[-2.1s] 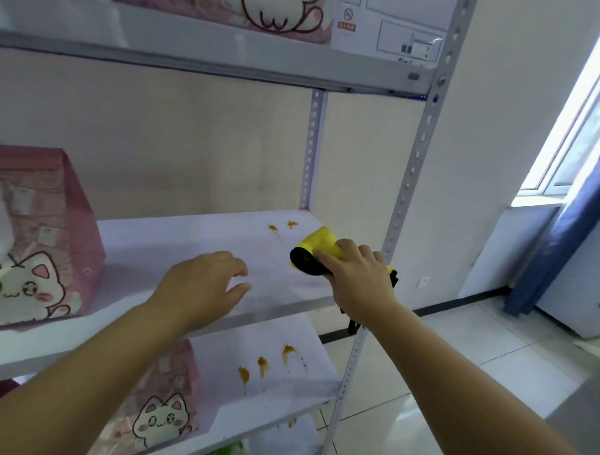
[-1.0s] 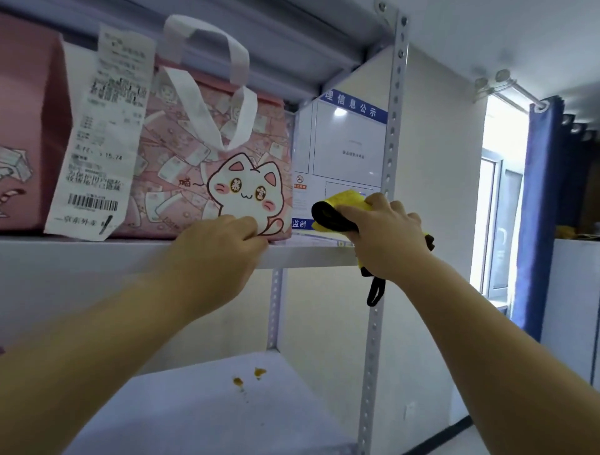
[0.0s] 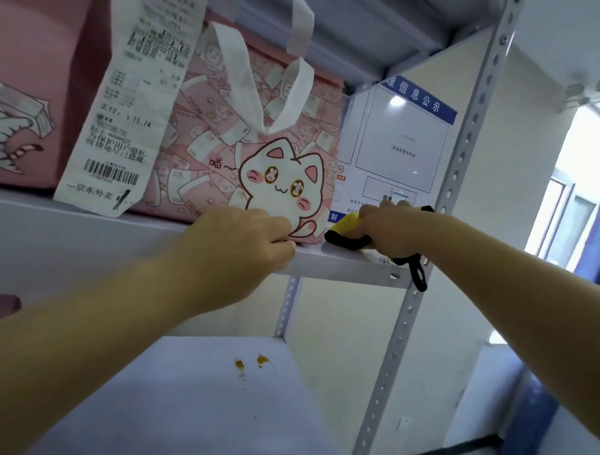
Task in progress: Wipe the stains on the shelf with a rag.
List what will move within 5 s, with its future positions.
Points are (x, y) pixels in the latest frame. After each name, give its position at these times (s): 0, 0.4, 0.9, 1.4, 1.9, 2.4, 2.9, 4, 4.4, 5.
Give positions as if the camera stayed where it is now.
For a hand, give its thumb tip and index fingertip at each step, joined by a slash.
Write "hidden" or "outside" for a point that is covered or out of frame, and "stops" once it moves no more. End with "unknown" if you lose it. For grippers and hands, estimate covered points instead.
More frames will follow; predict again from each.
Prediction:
yellow rag with black trim: (351, 230) (360, 233) (359, 235) (383, 244) (307, 392) outside (275, 376) (231, 353) (257, 353) (254, 365)
left hand: (264, 256)/(266, 256) (265, 253)/(263, 257) (261, 258)/(263, 262) (247, 266)/(266, 255) (170, 443)/(180, 431) outside (195, 417)/(185, 419) (198, 407)/(183, 413) (179, 422)/(183, 413) (164, 434)/(175, 415)
right hand: (367, 236)/(336, 231) (364, 235)/(356, 232) (364, 241)/(377, 240) (409, 269)/(371, 247) (333, 444)/(302, 405) outside/(228, 451) (287, 401)/(266, 378) (233, 365)/(225, 352) (264, 368)/(253, 353) (256, 380)/(249, 367)

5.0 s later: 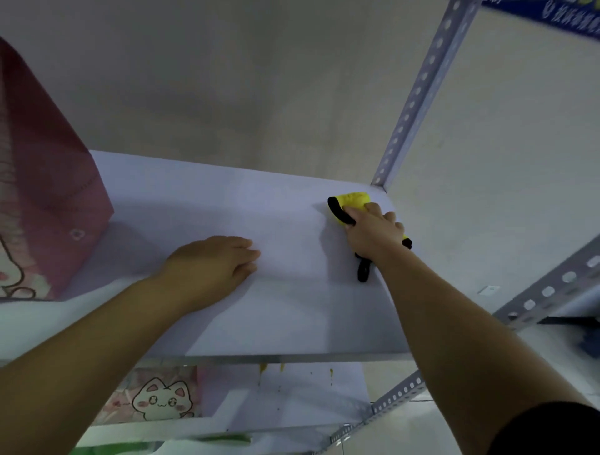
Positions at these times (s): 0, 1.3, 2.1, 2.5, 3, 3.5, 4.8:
yellow rag with black trim: (352, 208) (317, 434) (330, 392) (337, 362) (318, 340) (311, 362) (288, 361)
left hand: (255, 259)/(265, 243) outside (252, 442)/(249, 428) (251, 421)/(239, 412) (252, 417)/(242, 404) (253, 416)/(242, 405) (234, 421)/(236, 408)
right hand: (354, 224)/(344, 210) outside/(309, 436) (333, 417)/(332, 394) (328, 389)/(338, 368) (317, 358)/(313, 339) (311, 377)/(306, 354) (290, 375)/(285, 353)

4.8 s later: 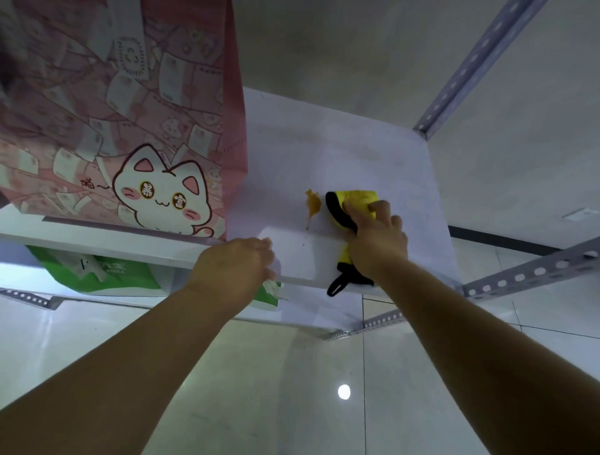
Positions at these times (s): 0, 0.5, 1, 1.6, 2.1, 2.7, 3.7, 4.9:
yellow rag with black trim: (352, 208) (316, 183) (336, 206) (366, 219) (373, 295) (366, 380) (330, 317) (331, 291)
left hand: (270, 262)/(273, 249) (274, 259)/(276, 242) (254, 265)/(268, 250) (253, 266)/(262, 258) (255, 291)/(259, 272) (297, 402)/(291, 380) (297, 333)/(296, 325) (285, 321)/(296, 312)
right hand: (353, 226)/(348, 198) (325, 203)/(305, 178) (343, 227)/(326, 197) (369, 240)/(358, 212) (375, 317)/(359, 286) (370, 396)/(357, 371) (334, 329)/(329, 317) (332, 308)/(329, 290)

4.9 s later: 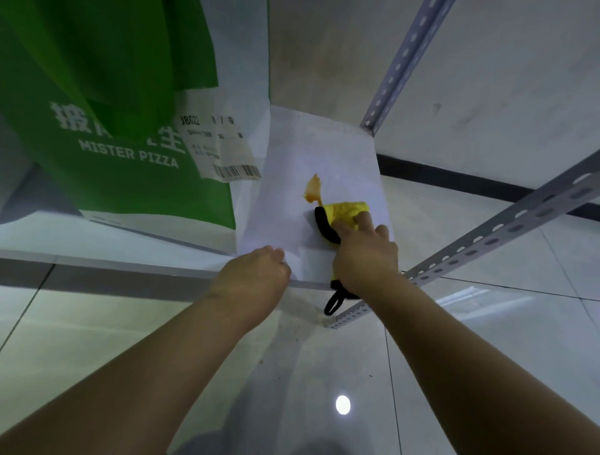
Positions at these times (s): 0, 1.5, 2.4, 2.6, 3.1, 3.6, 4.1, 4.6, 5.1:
yellow rag with black trim: (343, 220) (323, 198) (340, 223) (317, 231) (326, 280) (137, 316) outside outside outside
left hand: (258, 274)/(280, 260) (235, 283)/(265, 264) (218, 322)/(249, 299) (239, 290)/(261, 269) (233, 340)/(235, 314) (3, 383)/(21, 344) outside outside outside
right hand: (347, 250)/(337, 222) (321, 230)/(315, 202) (347, 250)/(338, 225) (326, 260)/(311, 230) (340, 300)/(316, 272) (159, 336)/(127, 304) outside outside outside

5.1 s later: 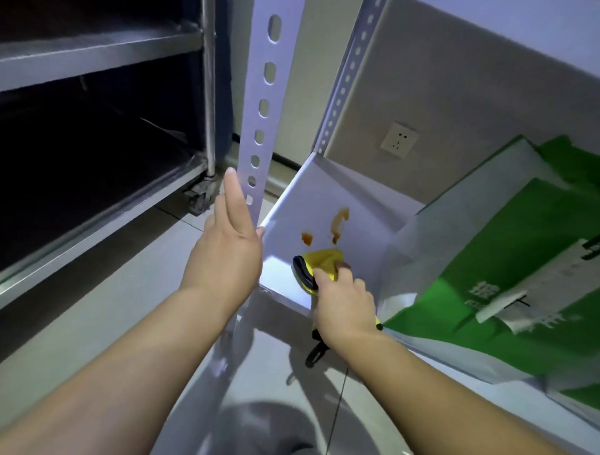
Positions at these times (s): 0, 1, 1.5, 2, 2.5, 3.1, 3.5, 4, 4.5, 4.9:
yellow rag with black trim: (321, 267) (302, 221) (333, 196) (302, 225) (288, 251) (295, 268) (306, 320) hidden hidden hidden
left hand: (261, 229)/(225, 174) (256, 232)/(225, 179) (257, 231)/(231, 175) (258, 231)/(231, 174) (256, 233)/(226, 179) (256, 234)/(229, 181) (216, 297)/(220, 260) unknown
right hand: (328, 303)/(319, 271) (311, 242)/(298, 220) (337, 220)/(330, 199) (321, 242)/(302, 218) (296, 265)/(275, 240) (307, 286)/(288, 264) (336, 331)/(296, 326) unknown

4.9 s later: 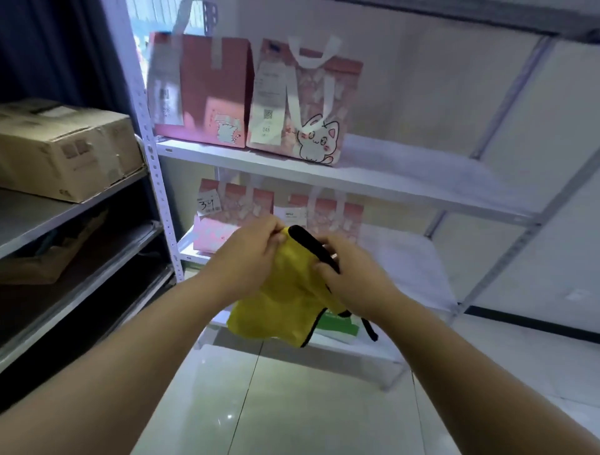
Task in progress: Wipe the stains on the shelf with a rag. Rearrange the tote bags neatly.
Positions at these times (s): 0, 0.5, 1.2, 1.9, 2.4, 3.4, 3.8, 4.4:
yellow rag with black trim: (283, 291) (426, 301) (478, 172) (460, 169) (455, 167) (468, 177) (495, 185) (516, 176)
left hand: (283, 229)/(286, 240) (380, 231)/(399, 212) (447, 143)/(443, 143) (443, 136)/(440, 135) (431, 152)/(434, 154) (450, 175)/(453, 169) (482, 193)/(486, 191) (487, 161)/(488, 154)
right hand: (314, 260)/(305, 242) (460, 254)/(447, 255) (501, 136)/(491, 136) (487, 139)/(478, 140) (476, 157)/(469, 158) (478, 182)/(480, 172) (519, 192)/(513, 186) (528, 144)/(530, 145)

